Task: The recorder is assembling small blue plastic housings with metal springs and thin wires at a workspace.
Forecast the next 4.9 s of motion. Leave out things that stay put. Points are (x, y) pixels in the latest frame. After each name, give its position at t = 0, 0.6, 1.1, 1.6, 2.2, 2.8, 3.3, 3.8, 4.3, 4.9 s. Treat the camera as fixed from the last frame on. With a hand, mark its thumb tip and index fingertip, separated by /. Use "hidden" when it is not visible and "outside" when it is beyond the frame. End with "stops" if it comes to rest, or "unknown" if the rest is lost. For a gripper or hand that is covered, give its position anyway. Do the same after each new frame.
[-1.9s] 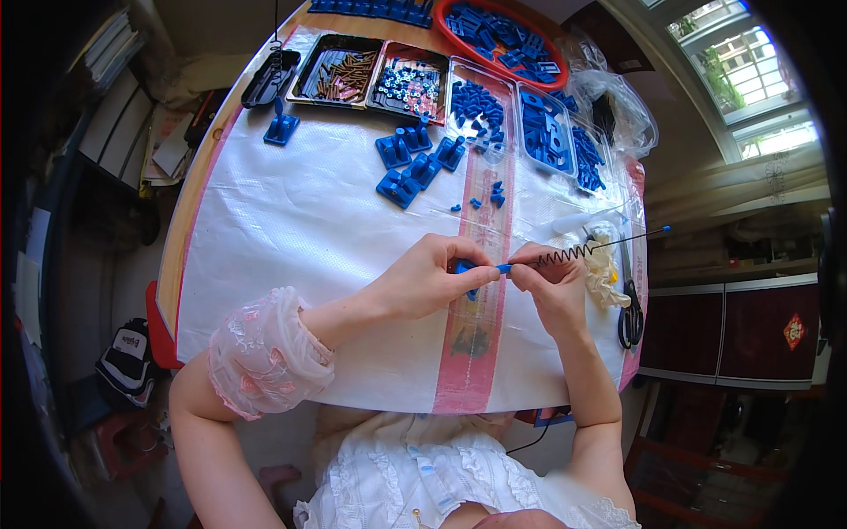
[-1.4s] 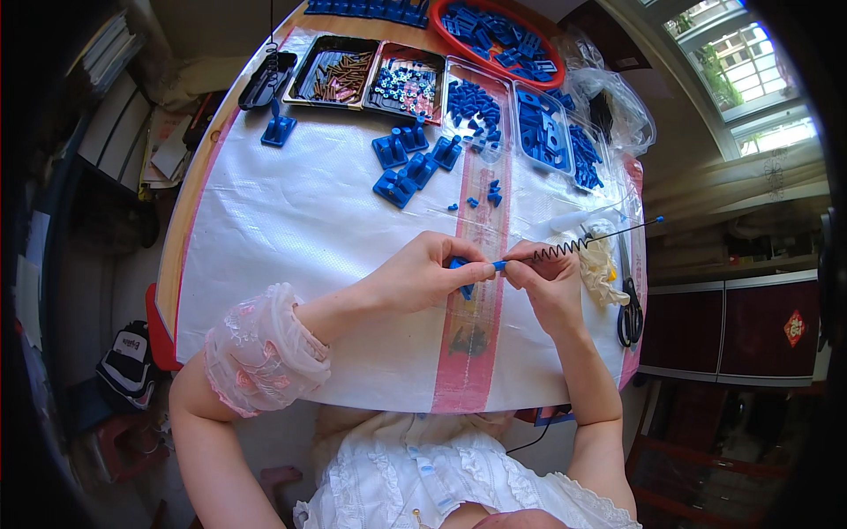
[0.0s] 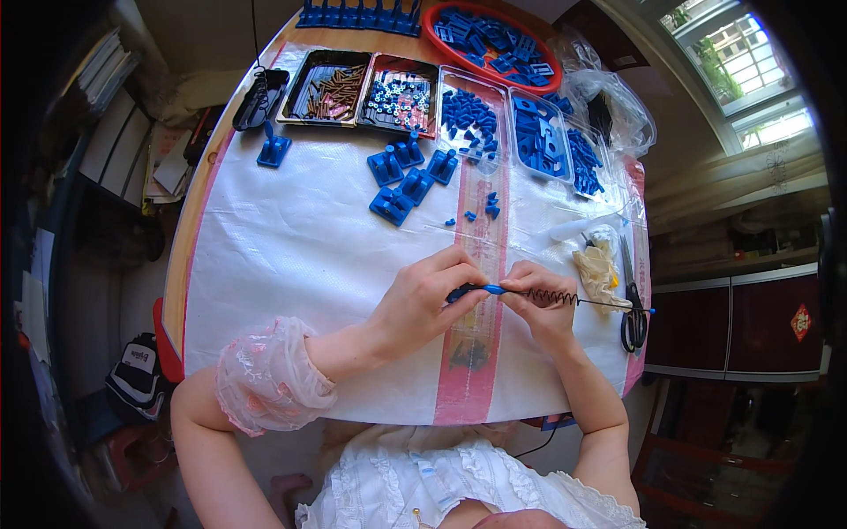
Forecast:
black coiled wire with blue tip: (566, 299) (568, 294) (567, 283) (567, 279) (561, 278) (561, 284) stops

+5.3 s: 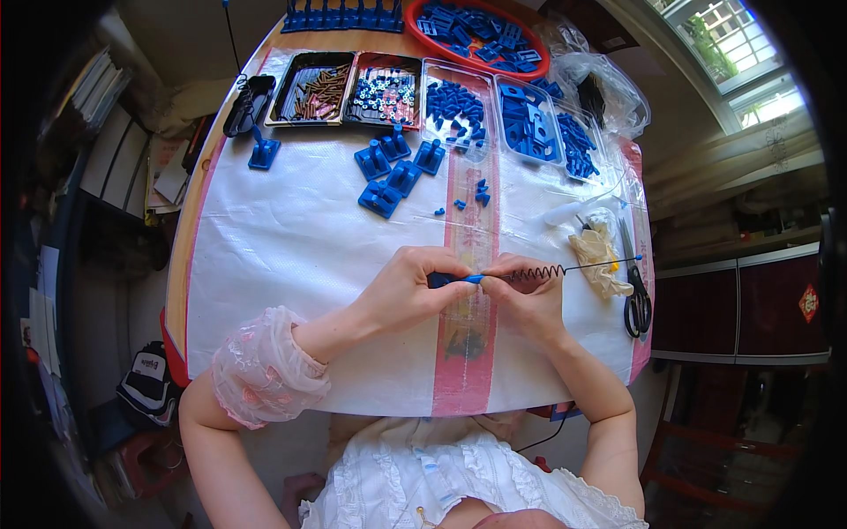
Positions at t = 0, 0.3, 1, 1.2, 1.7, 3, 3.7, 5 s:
blue plastic housing: (441, 280) (445, 283) (460, 281) (466, 280) (462, 281) (470, 289) (460, 286) (434, 282)
black coiled wire with blue tip: (556, 271) (558, 276) (558, 288) (557, 295) (557, 292) (552, 309) (549, 297) (545, 275)
right hand: (484, 283)/(485, 274) (487, 286)/(486, 276) (487, 287)/(487, 275) (487, 289)/(487, 279) (487, 290)/(487, 280) (481, 299)/(486, 291) (478, 294)/(483, 287) (478, 287)/(481, 285)

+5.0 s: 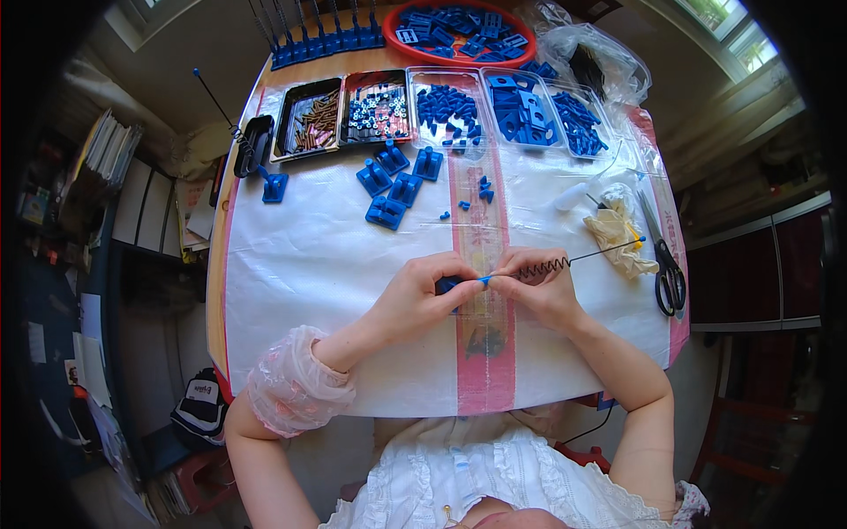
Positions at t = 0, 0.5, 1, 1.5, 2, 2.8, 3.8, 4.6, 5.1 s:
blue plastic housing: (449, 284) (451, 283) (447, 284) (465, 288) (467, 290) (466, 291) (459, 291) (444, 288) (444, 287)
black coiled wire with blue tip: (560, 263) (558, 251) (559, 265) (560, 292) (559, 294) (560, 296) (559, 291) (557, 279) (555, 276)

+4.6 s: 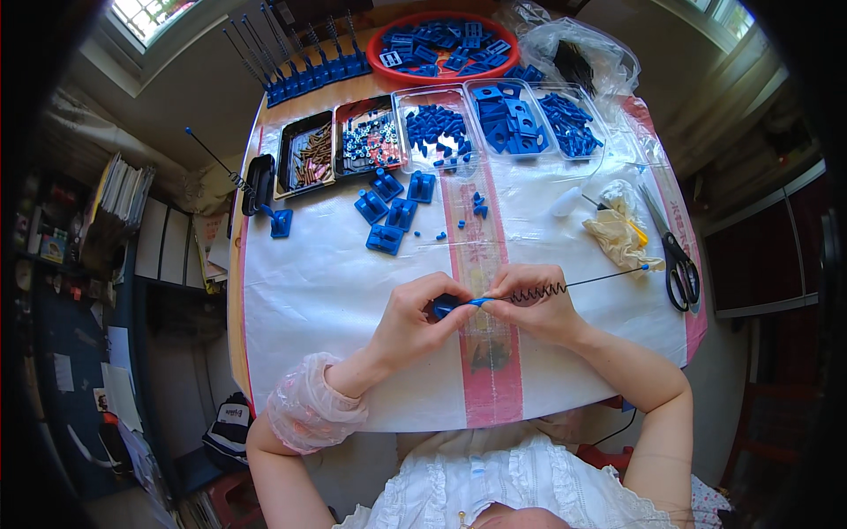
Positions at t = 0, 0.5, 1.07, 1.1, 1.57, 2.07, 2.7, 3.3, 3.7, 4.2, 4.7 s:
blue plastic housing: (446, 307) (446, 306) (445, 307) (445, 307) (446, 309) (445, 309) (447, 311) (447, 314) (448, 315) (472, 311) (472, 310)
black coiled wire with blue tip: (557, 288) (556, 286) (558, 291) (558, 291) (560, 293) (559, 293) (557, 297) (557, 301) (558, 304) (559, 317) (558, 319)

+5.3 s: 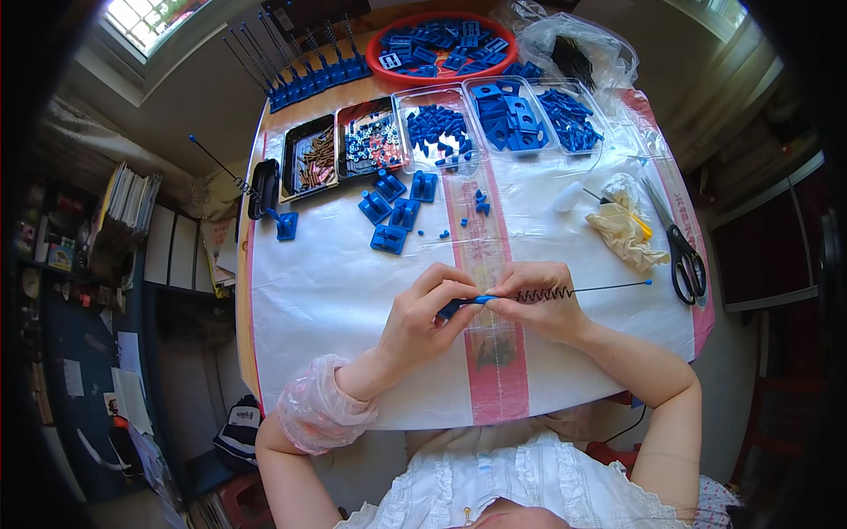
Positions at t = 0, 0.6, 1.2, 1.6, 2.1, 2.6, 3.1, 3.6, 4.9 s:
black coiled wire with blue tip: (564, 292) (561, 282) (553, 262) (555, 268) (557, 277) (550, 275) (553, 276) (555, 274) (558, 282)
right hand: (491, 304)/(492, 299) (491, 296)/(494, 295) (494, 292)/(488, 281) (493, 297)/(491, 288) (491, 301)/(492, 294) stops

